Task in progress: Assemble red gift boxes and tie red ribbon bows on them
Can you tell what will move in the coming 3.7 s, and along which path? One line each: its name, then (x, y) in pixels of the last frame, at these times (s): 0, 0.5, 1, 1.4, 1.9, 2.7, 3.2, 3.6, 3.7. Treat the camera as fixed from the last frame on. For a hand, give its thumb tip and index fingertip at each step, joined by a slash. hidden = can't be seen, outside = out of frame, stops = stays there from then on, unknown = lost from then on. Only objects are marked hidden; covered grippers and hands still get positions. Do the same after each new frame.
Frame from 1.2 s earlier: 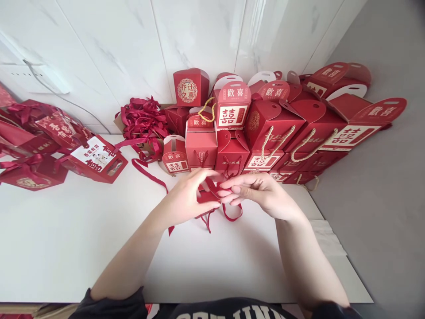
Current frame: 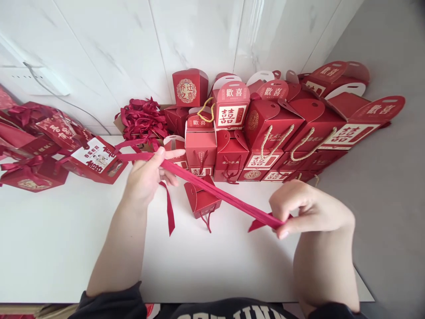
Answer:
small red gift box with cord handles: (203, 197) (203, 197) (205, 201) (205, 204) (204, 205) (203, 202) (206, 203) stops
red satin ribbon: (212, 189) (226, 214) (237, 228) (238, 228) (226, 228) (221, 222) stops
left hand: (168, 149)/(183, 156) (236, 212)/(229, 220) (207, 201)/(214, 183) (209, 199)/(214, 195) (199, 181)/(200, 187) (191, 196)/(198, 185) (192, 196)/(197, 185) (194, 199)/(201, 189) (194, 200)/(202, 188)
right hand: (280, 239)/(283, 242) (220, 190)/(215, 192) (225, 185)/(225, 184) (222, 191)/(222, 191) (214, 189)/(208, 194) (207, 190)/(203, 201) (207, 186)/(210, 202) stops

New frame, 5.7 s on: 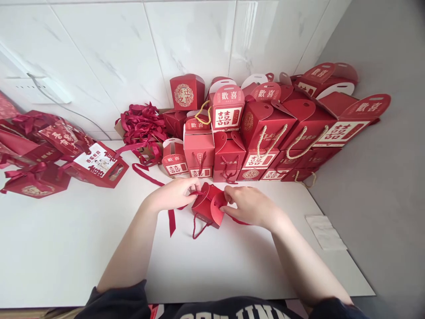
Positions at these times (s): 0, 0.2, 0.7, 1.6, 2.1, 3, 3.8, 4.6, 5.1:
small red gift box with cord handles: (209, 205) (208, 205) (208, 205) (207, 206) (203, 206) (210, 214) (217, 224) (216, 216) (218, 213)
red satin ribbon: (215, 201) (207, 199) (228, 206) (230, 210) (215, 198) (221, 199) (218, 172) (225, 180) (222, 179)
left hand: (197, 196)/(200, 195) (201, 203)/(197, 202) (204, 199)/(206, 201) (204, 199)/(191, 203) (186, 195)/(169, 200) (156, 193)/(153, 200) (227, 156)/(218, 158) (211, 223)/(226, 183) (215, 216)/(224, 193)
right hand: (224, 206)/(229, 203) (222, 208)/(220, 204) (227, 192)/(226, 194) (221, 199)/(230, 208) (244, 196)/(242, 203) (276, 158)/(277, 157) (232, 153)/(227, 163) (237, 152)/(233, 168) (228, 154)/(223, 163)

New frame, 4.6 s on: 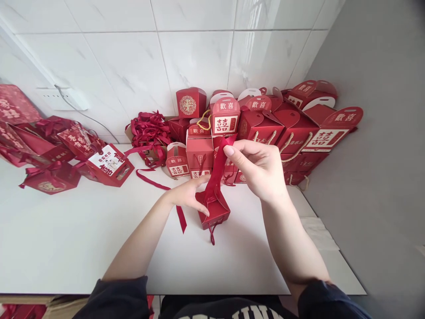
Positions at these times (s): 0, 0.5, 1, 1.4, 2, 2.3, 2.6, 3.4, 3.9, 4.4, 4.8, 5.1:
red satin ribbon: (218, 170) (216, 170) (217, 169) (223, 167) (225, 167) (224, 168) (226, 167) (216, 192) (225, 194) (204, 207) (208, 207) (208, 209)
left hand: (208, 216)/(223, 181) (212, 211)/(222, 192) (215, 206)/(220, 205) (215, 212)/(218, 208) (215, 213)/(221, 211) (216, 212)/(223, 209) (218, 212)/(222, 209) (220, 210)/(220, 209) (220, 202)/(223, 209) (220, 207)/(217, 213) (218, 210)/(214, 213) (219, 211)/(220, 212)
right hand: (227, 148)/(225, 162) (220, 150)/(217, 158) (225, 148)/(222, 156) (231, 146)/(233, 159) (235, 147)/(236, 159) (232, 148)/(234, 160) (235, 143)/(235, 154) (218, 197)/(218, 199) (240, 184)/(243, 187) (181, 222)/(180, 229) (225, 200)/(217, 196) (218, 200)/(220, 204)

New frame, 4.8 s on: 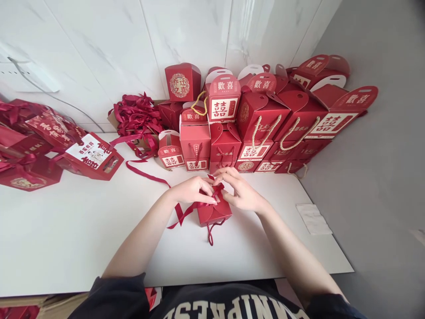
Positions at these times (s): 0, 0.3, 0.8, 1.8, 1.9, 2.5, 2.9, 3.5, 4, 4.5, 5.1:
red satin ribbon: (205, 201) (205, 202) (212, 204) (219, 207) (220, 208) (218, 211) (218, 210) (225, 198) (224, 204) stops
left hand: (216, 203)/(211, 206) (217, 204)/(217, 205) (212, 200)/(216, 205) (207, 198)/(213, 198) (206, 200)/(213, 198) (206, 203)/(214, 200) (208, 203)/(215, 201) (210, 206)/(218, 204) (212, 210)/(219, 209) (211, 209)/(218, 207) (213, 206)/(219, 205)
right hand: (223, 193)/(214, 189) (215, 193)/(217, 197) (225, 213)/(223, 218) (217, 196)/(213, 198) (219, 198)/(214, 200) (222, 197)/(215, 195) (226, 203)/(222, 201) (242, 194)/(235, 191) (227, 205)/(228, 207) (229, 203)/(232, 203) (228, 198)/(228, 194)

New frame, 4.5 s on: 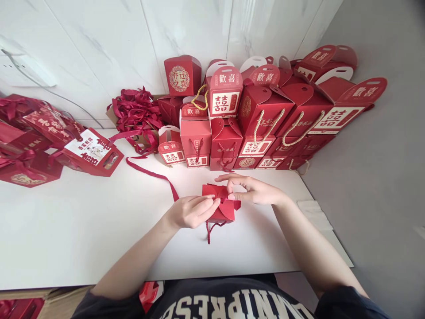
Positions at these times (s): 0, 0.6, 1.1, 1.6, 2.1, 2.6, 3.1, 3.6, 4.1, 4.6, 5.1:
small red gift box with cord handles: (218, 205) (220, 206) (218, 205) (215, 205) (212, 209) stops
red satin ribbon: (224, 197) (224, 198) (217, 199) (214, 203) (205, 206) (211, 200) (209, 201) (207, 201) (207, 204) (206, 204) (206, 200)
left hand: (212, 205)/(219, 202) (213, 201)/(220, 200) (213, 196)/(206, 202) (210, 203)/(203, 208) (192, 217)/(192, 218) (211, 203)/(209, 206) (212, 208)/(215, 200) (213, 201)/(211, 205) (210, 202)/(202, 200) (211, 200)/(204, 200) (214, 203)/(206, 198)
right hand: (230, 199)/(233, 199) (229, 194)/(229, 190) (235, 194)/(237, 193) (230, 197)/(240, 207) (228, 199)/(233, 209) (230, 197)/(234, 204) (220, 204)/(211, 202) (215, 196)/(214, 194) (220, 191)/(220, 196) (217, 199)/(214, 202) (218, 201)/(213, 205)

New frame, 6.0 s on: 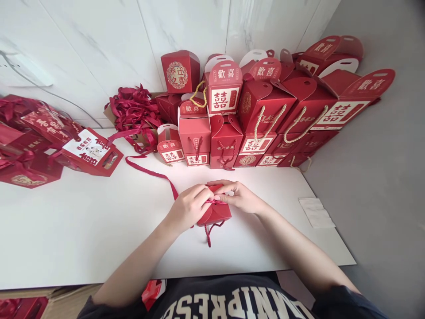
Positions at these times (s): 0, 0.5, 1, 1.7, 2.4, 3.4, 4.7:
left hand: (207, 197)/(210, 204) (209, 202)/(202, 203) (199, 203)/(194, 208) (189, 206)/(200, 219) (189, 201)/(202, 196) (205, 191)/(203, 207) (211, 206)/(201, 202)
right hand: (215, 198)/(209, 200) (218, 199)/(214, 200) (228, 198)/(226, 199) (224, 197)/(222, 196) (221, 196)/(221, 200) (215, 203)/(220, 196) (219, 195)/(217, 195)

